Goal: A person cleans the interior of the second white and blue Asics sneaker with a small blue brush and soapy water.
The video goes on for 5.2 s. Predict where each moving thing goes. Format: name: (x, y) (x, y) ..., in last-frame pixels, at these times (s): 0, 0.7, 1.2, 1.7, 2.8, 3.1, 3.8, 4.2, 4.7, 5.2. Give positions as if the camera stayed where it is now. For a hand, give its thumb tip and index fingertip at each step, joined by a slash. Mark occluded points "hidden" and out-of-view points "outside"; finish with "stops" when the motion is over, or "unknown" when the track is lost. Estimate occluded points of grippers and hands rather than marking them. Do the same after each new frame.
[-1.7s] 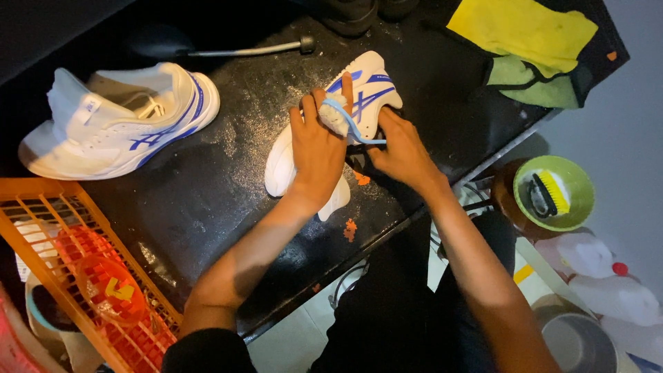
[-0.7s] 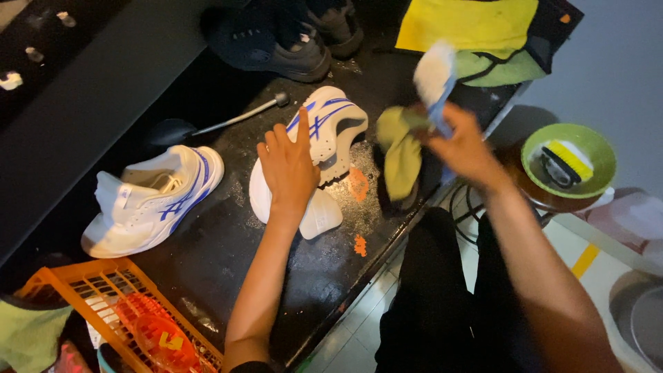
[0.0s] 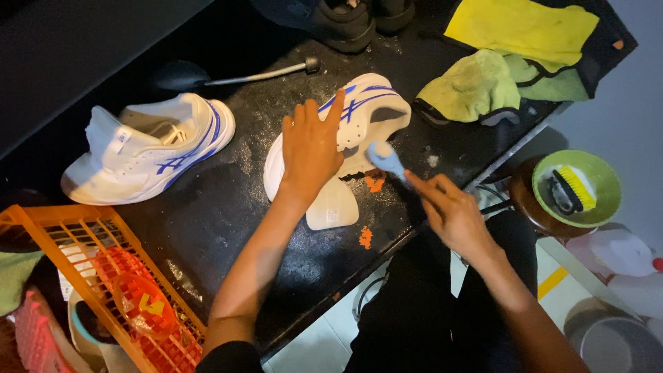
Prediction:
white and blue Asics sneaker: (337, 143) (344, 157) (338, 158) (350, 160) (357, 154) (357, 153) (358, 151) (358, 153) (361, 145) (353, 138)
small blue brush: (394, 166) (414, 151) (423, 120) (408, 142) (420, 160) (408, 179) (398, 189) (412, 173) (415, 166) (395, 168)
left hand: (331, 152)/(339, 93) (349, 136)/(343, 126) (346, 131)/(353, 108) (340, 137)/(354, 102) (365, 178)/(396, 119) (365, 175)/(394, 119) (365, 170)/(398, 117) (368, 175)/(396, 120) (373, 166)/(402, 110) (366, 154)/(392, 99)
right hand: (422, 199)/(410, 188) (435, 190)/(432, 186) (460, 166)/(446, 135) (440, 185)/(428, 161) (433, 196)/(420, 165) (416, 211)/(402, 175) (406, 216)/(387, 184) (420, 203)/(403, 171) (422, 196)/(405, 158) (420, 209)/(396, 171)

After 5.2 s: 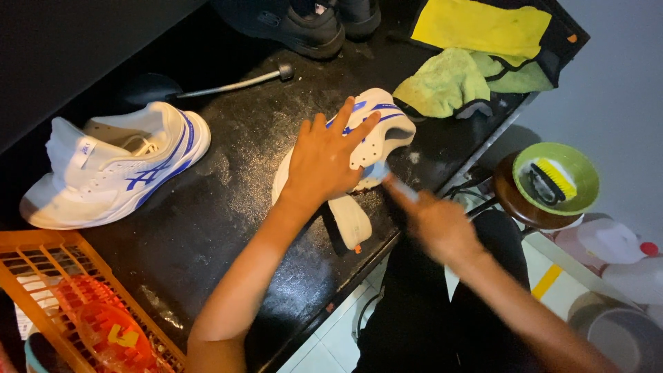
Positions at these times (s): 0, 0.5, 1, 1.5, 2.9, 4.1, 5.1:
white and blue Asics sneaker: (345, 152) (348, 152) (350, 153) (354, 159) stops
small blue brush: (387, 178) (425, 155) (413, 160) (415, 158) (411, 158) (408, 154) (408, 152)
left hand: (358, 167)/(379, 112) (361, 165)/(377, 112) (363, 171)/(381, 117) (366, 182)/(392, 124) (367, 182)/(391, 127) (369, 177)/(393, 120) (368, 184)/(394, 127)
right hand: (416, 215)/(388, 180) (446, 187)/(426, 157) (430, 184)/(425, 168) (421, 170)/(425, 184) (419, 163)/(421, 185) (418, 157)/(419, 185) (411, 154)/(413, 182)

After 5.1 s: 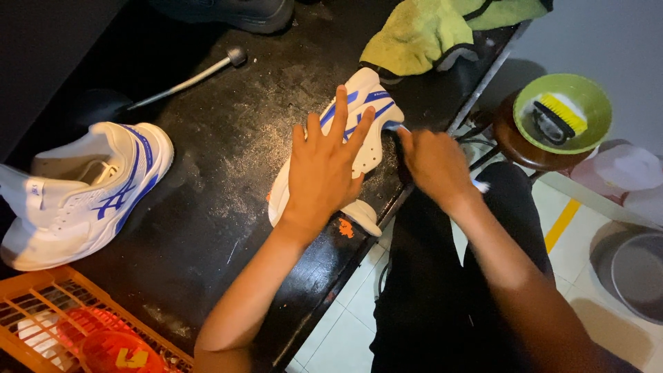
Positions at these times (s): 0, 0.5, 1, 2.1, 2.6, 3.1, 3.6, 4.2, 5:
white and blue Asics sneaker: (337, 151) (329, 137) (317, 151) (310, 153) (300, 157) (305, 150) (296, 136) (301, 146) (316, 140)
small blue brush: (396, 127) (416, 143) (445, 163) (446, 18) (351, 70) (356, 30) outside (440, 28) (442, 73)
olive-green microfiber cloth: (420, 37) (420, 37) (420, 37) (403, 47) (331, 126) (336, 116) (377, 81) (382, 101) (382, 107)
left hand: (355, 174)/(371, 107) (345, 152)/(355, 92) (311, 138)/(325, 86) (305, 131)/(288, 89) (306, 130)/(291, 96) (311, 132)/(297, 97) (280, 115)/(269, 87) (289, 119)/(305, 103) (315, 124)/(307, 86)
right hand: (398, 130)/(406, 160) (433, 152)/(432, 178) (457, 190)/(452, 196) (427, 68)/(445, 50) (351, 123)/(350, 110) (347, 92)/(366, 61) (425, 46)/(434, 33) (414, 74)/(434, 59) (431, 104)/(440, 94)

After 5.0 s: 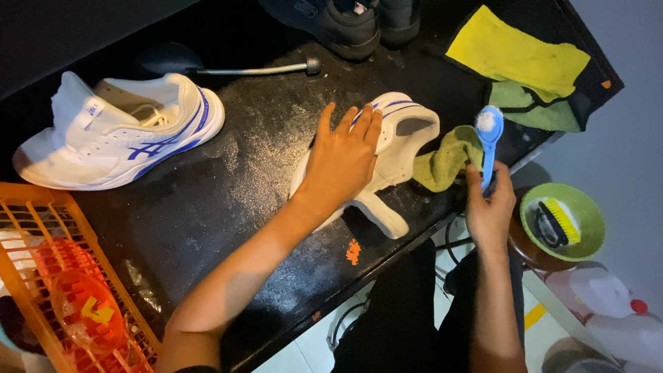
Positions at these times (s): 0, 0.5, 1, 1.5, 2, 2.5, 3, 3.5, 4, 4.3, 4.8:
white and blue Asics sneaker: (368, 163) (365, 166) (343, 180) (331, 192) (350, 176) (366, 107) (361, 132) (374, 124) (408, 135) stops
small blue brush: (489, 147) (499, 148) (463, 131) (368, 138) (415, 134) (436, 147) (436, 161) (394, 202) (392, 211) (395, 209) (403, 211)
left hand: (372, 148)/(380, 115) (352, 143)/(363, 117) (351, 156)/(357, 157) (356, 169)/(364, 168) (339, 99)/(356, 67) (384, 160)/(360, 74) (343, 133)/(347, 112) (384, 151)/(404, 110) (405, 166)/(424, 113) stops
right hand: (473, 169)/(480, 164) (484, 172)/(492, 159) (438, 165)/(450, 141) (374, 179)/(375, 157) (394, 173)/(401, 166) (387, 153)/(398, 154) (417, 178)/(411, 173) (400, 233)/(396, 197) (390, 228)/(378, 204) (392, 229)/(384, 205) (406, 240)/(395, 202)

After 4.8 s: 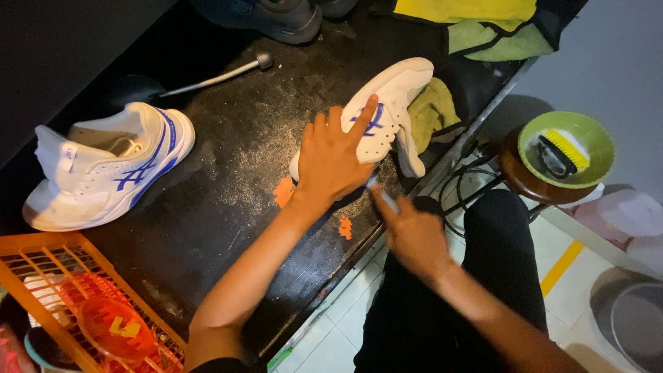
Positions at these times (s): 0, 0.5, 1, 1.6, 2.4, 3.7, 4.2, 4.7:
white and blue Asics sneaker: (368, 122) (368, 126) (368, 128) (371, 130) (371, 125) (369, 130) (364, 135) (362, 137)
small blue brush: (383, 196) (402, 170) (362, 206) (395, 170) (361, 206) hidden hidden hidden
right hand: (392, 223)/(373, 188) (404, 195)/(390, 160) (365, 228)/(349, 201) (400, 193)/(385, 168) (366, 237)/(356, 195) (383, 215)/(360, 191) (395, 203)/(375, 183) (392, 206)/(373, 178)

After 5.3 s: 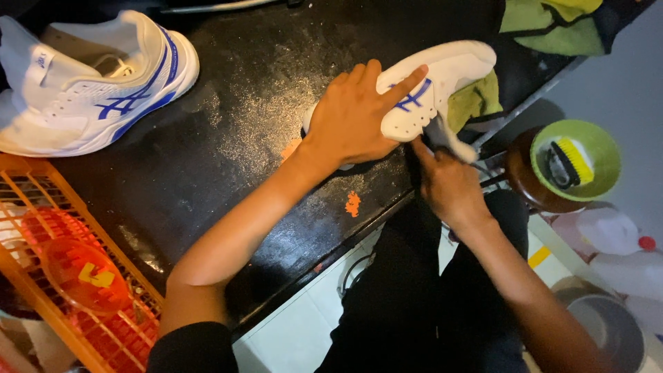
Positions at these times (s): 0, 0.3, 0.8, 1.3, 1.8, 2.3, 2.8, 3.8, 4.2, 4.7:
white and blue Asics sneaker: (404, 100) (403, 98) (401, 85) (397, 76) (402, 92) (403, 96) (402, 97) (402, 92) (404, 92) (397, 96)
small blue brush: hidden (404, 149) (392, 169) (412, 137) (384, 174) (395, 165) (405, 155) (368, 157) (362, 166) hidden
left hand: (408, 125)/(425, 68) (410, 125)/(423, 65) (409, 113)/(417, 47) (408, 103)/(404, 40) (408, 117)/(420, 57) (407, 127)/(420, 60) (403, 129)/(420, 61) (403, 122)/(421, 57) (400, 124)/(420, 58) (398, 127)/(416, 60)
right hand: (430, 181)/(415, 135) (416, 194)/(400, 147) (390, 210)/(390, 161) (422, 190)/(411, 137) (391, 204)/(372, 164) (437, 165)/(416, 128) (411, 183)/(392, 153) (386, 198)/(371, 160) (384, 202)/(362, 165) (420, 168)/(399, 135)

